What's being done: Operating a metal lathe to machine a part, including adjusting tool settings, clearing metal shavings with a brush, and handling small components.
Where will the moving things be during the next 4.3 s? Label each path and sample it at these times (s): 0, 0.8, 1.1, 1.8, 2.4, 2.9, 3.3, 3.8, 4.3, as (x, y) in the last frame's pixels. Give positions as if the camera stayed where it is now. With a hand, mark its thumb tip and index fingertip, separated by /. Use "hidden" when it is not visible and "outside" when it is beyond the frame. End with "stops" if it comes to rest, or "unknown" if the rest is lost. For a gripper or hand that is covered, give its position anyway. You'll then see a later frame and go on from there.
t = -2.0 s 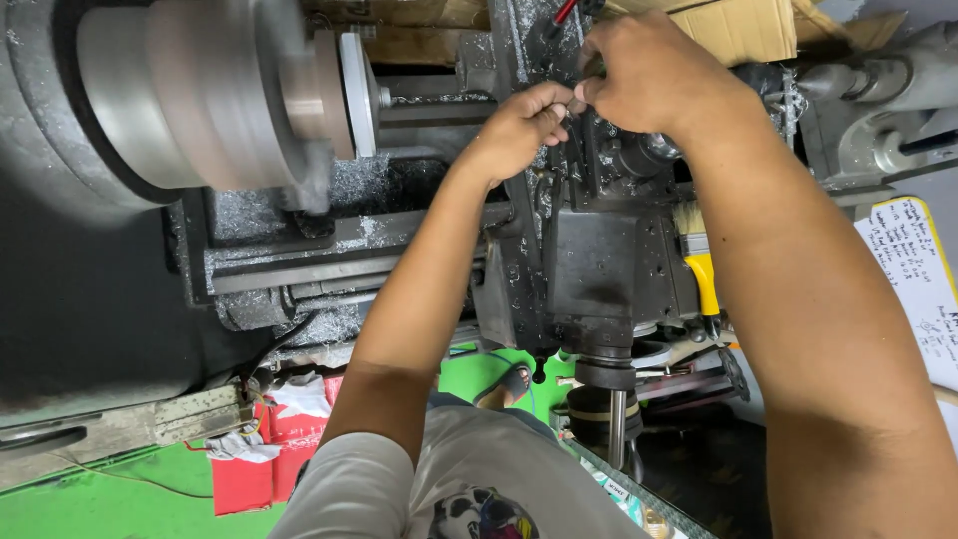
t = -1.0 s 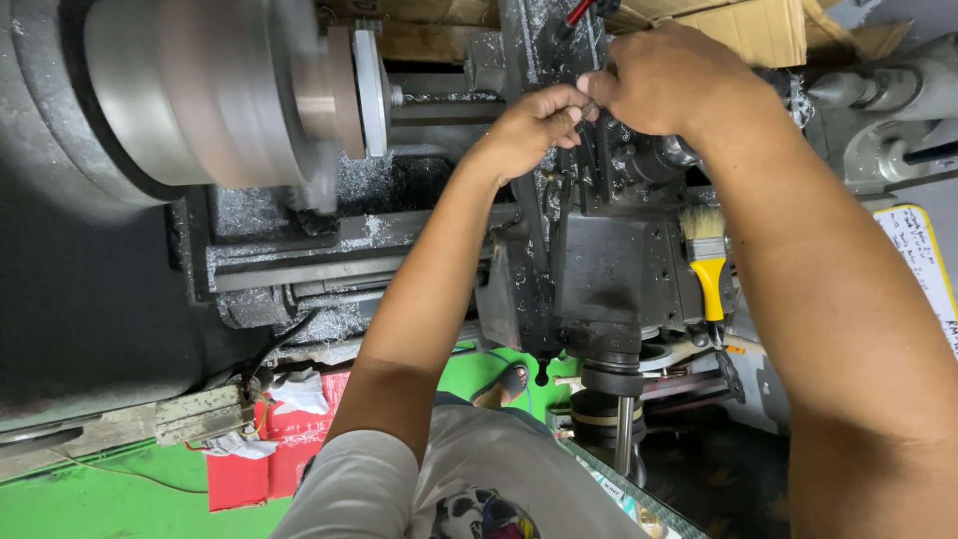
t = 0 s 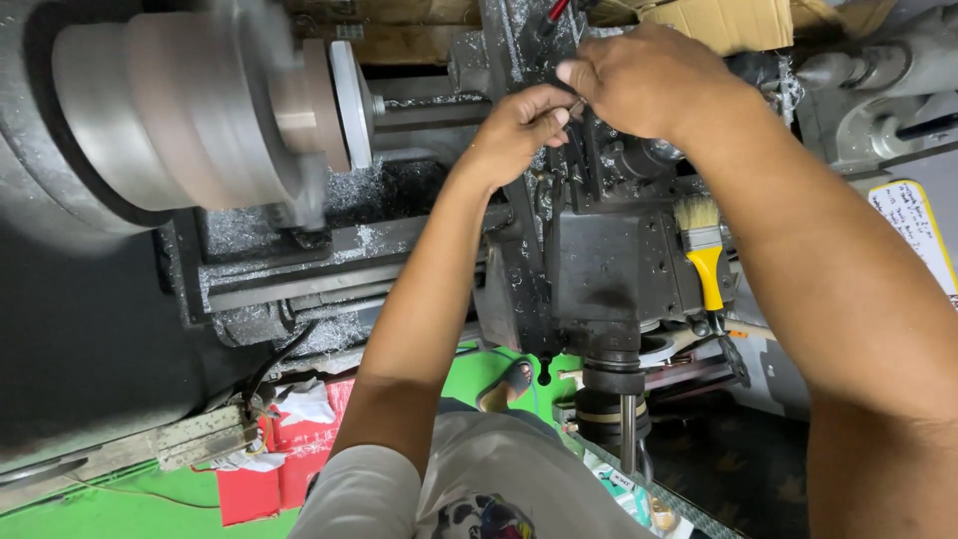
right hand: (567, 62)/(588, 78) (552, 86)/(598, 70) (557, 73)/(595, 48) (567, 63)/(600, 73) (574, 66)/(588, 54) (563, 58)/(597, 69) (576, 87)/(593, 78) (561, 59)/(595, 63) (573, 87)/(592, 73)

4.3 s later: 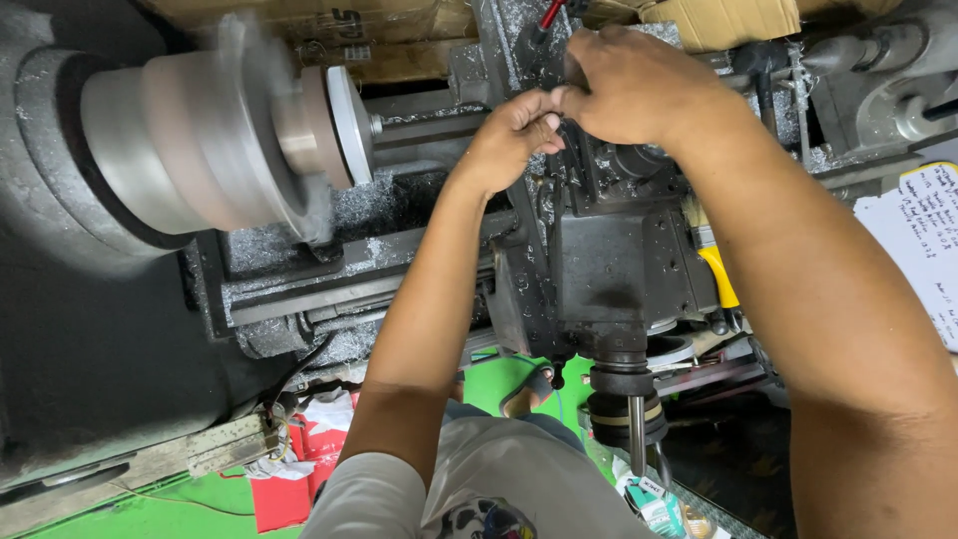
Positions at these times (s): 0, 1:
left hand: (558, 121)/(569, 117) (631, 129)/(645, 124)
right hand: (560, 95)/(580, 79) (852, 234)/(867, 237)

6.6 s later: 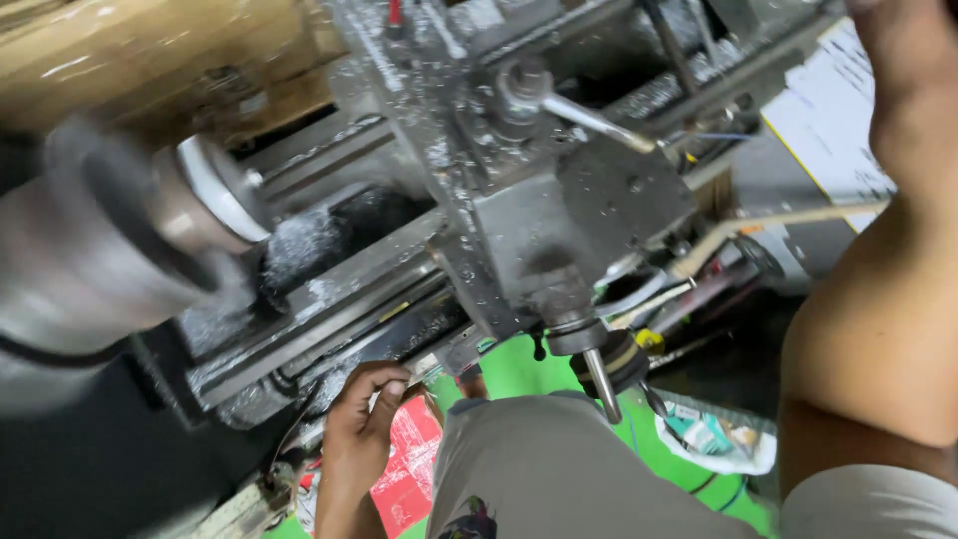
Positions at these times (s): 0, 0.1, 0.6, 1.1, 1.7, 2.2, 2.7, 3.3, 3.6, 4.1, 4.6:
yellow-handled paintbrush: hidden (755, 43) (606, 186) (578, 187) stops
small green-handled screwdriver: hidden (918, 113) hidden hidden outside outside outside outside outside stops
left hand: (396, 384)/(409, 379) (399, 381)/(413, 377) (580, 362)/(588, 364) (769, 477)/(762, 468) outside outside outside outside (932, 470)/(934, 467) (927, 471)/(930, 458) outside

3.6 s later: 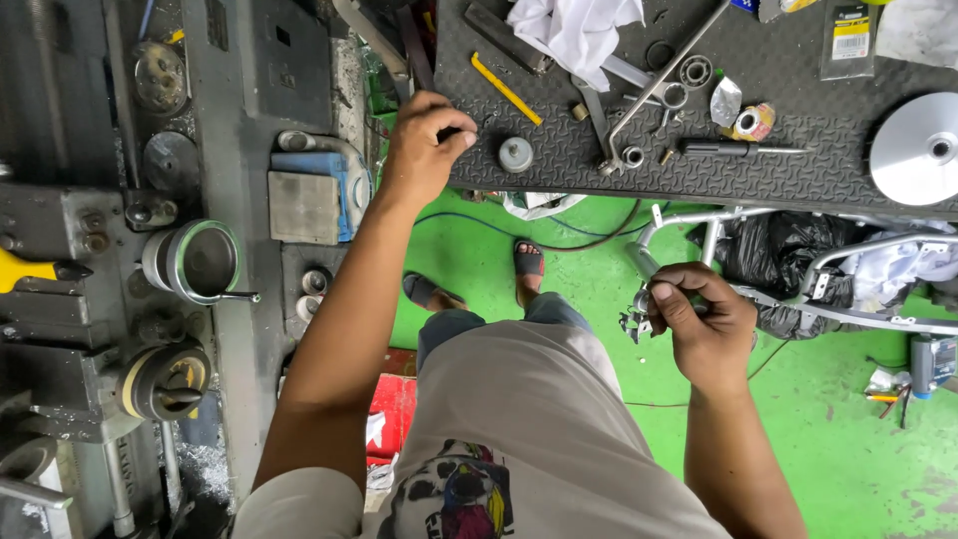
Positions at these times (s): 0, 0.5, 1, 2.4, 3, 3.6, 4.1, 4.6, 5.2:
small green-handled screwdriver: (695, 302) (701, 301) (699, 299) (664, 293) (670, 296) (712, 324) (745, 345) (732, 317) (730, 314)
small metal cutting insert: hidden hidden (473, 132) (463, 196) hidden hidden hidden hidden hidden
white rag: (573, 30) (573, 30) (573, 30) (573, 30) (573, 30) (573, 30) outside outside outside
left hand: (472, 137)/(471, 132) (495, 128)/(487, 110) (465, 147)/(471, 138) (458, 206)/(462, 204) (454, 131)/(460, 122) (667, 48)/(674, 44) outside outside (502, 45)/(509, 43)
right hand: (660, 287)/(658, 288) (668, 284)/(666, 286) (665, 283)/(665, 282) (627, 280)/(627, 280) (634, 283)/(636, 283) (677, 305)/(676, 309) (715, 325)/(710, 327) (702, 299)/(700, 304) (702, 297)/(702, 295)

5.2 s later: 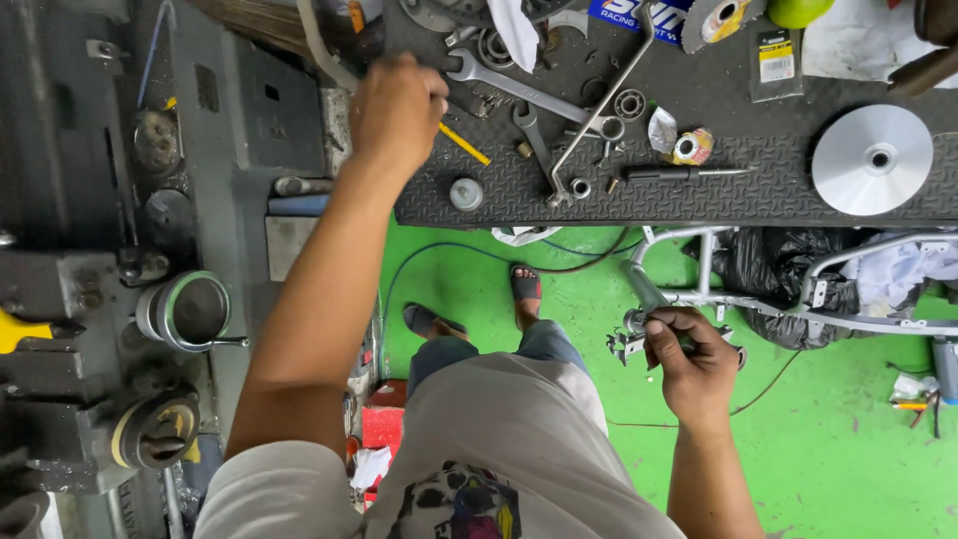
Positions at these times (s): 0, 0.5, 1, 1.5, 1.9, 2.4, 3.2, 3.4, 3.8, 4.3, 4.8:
small green-handled screwdriver: (683, 341) (653, 334) (654, 336) (479, 335) (108, 460) outside outside outside outside hidden hidden
small metal cutting insert: hidden hidden hidden (285, 297) (96, 431) outside outside outside outside hidden hidden
left hand: (438, 98)/(445, 96) (451, 124)/(449, 126) (437, 127)/(435, 128) (288, 316)/(276, 284) (107, 453)/(88, 428) outside outside outside outside outside outside
right hand: (654, 326)/(654, 323) (621, 319)/(620, 320) (621, 320)/(620, 320) (438, 326)/(445, 325) (68, 463)/(85, 442) outside outside outside outside outside outside

